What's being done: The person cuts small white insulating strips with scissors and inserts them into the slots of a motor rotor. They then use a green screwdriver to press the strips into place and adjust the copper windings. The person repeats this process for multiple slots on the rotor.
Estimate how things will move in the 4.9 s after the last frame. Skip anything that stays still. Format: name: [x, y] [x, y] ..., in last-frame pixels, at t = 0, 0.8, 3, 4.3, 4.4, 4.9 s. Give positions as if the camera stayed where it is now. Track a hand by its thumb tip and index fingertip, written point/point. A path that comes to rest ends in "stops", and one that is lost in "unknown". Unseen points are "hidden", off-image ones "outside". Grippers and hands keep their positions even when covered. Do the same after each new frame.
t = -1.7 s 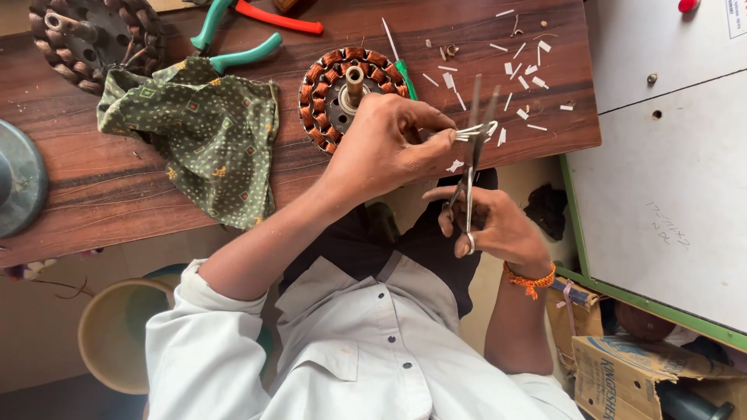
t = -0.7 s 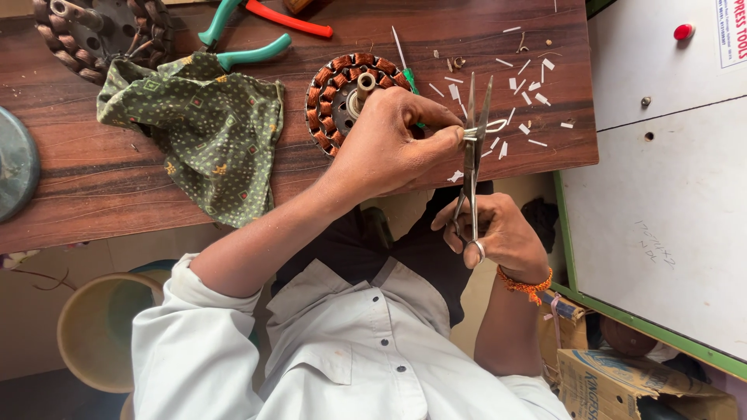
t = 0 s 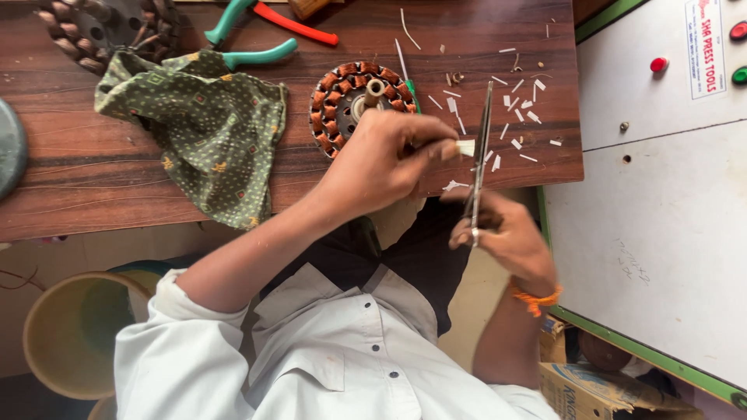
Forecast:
metal scissors: [480, 166] [487, 112] stops
small bunch of white insulating strips: [465, 148] [422, 197] hidden [516, 105] [514, 106] [552, 125]
left hand: [451, 150]/[454, 141] [403, 214]/[411, 207] unknown
right hand: [462, 235]/[459, 201] [442, 199]/[435, 177] [546, 163]/[549, 159] [508, 111]/[518, 97] [509, 111]/[516, 100] [547, 112]/[556, 107]

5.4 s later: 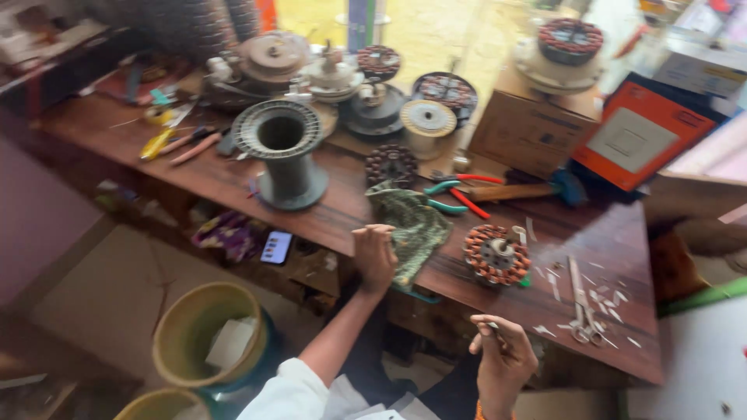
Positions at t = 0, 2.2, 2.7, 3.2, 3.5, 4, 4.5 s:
small bunch of white insulating strips: [493, 325] hidden hidden hidden hidden [545, 151] [494, 192]
bundle of multicoloured insulating sleeves: hidden hidden hidden [3, 62] [276, 151] [446, 171] [449, 137]
right hand: [486, 317]/[490, 311] [366, 189]/[370, 190] [355, 198]/[359, 199] [350, 186]/[354, 187] [348, 155]/[351, 151] [542, 149]/[533, 151] [494, 191]/[491, 196]

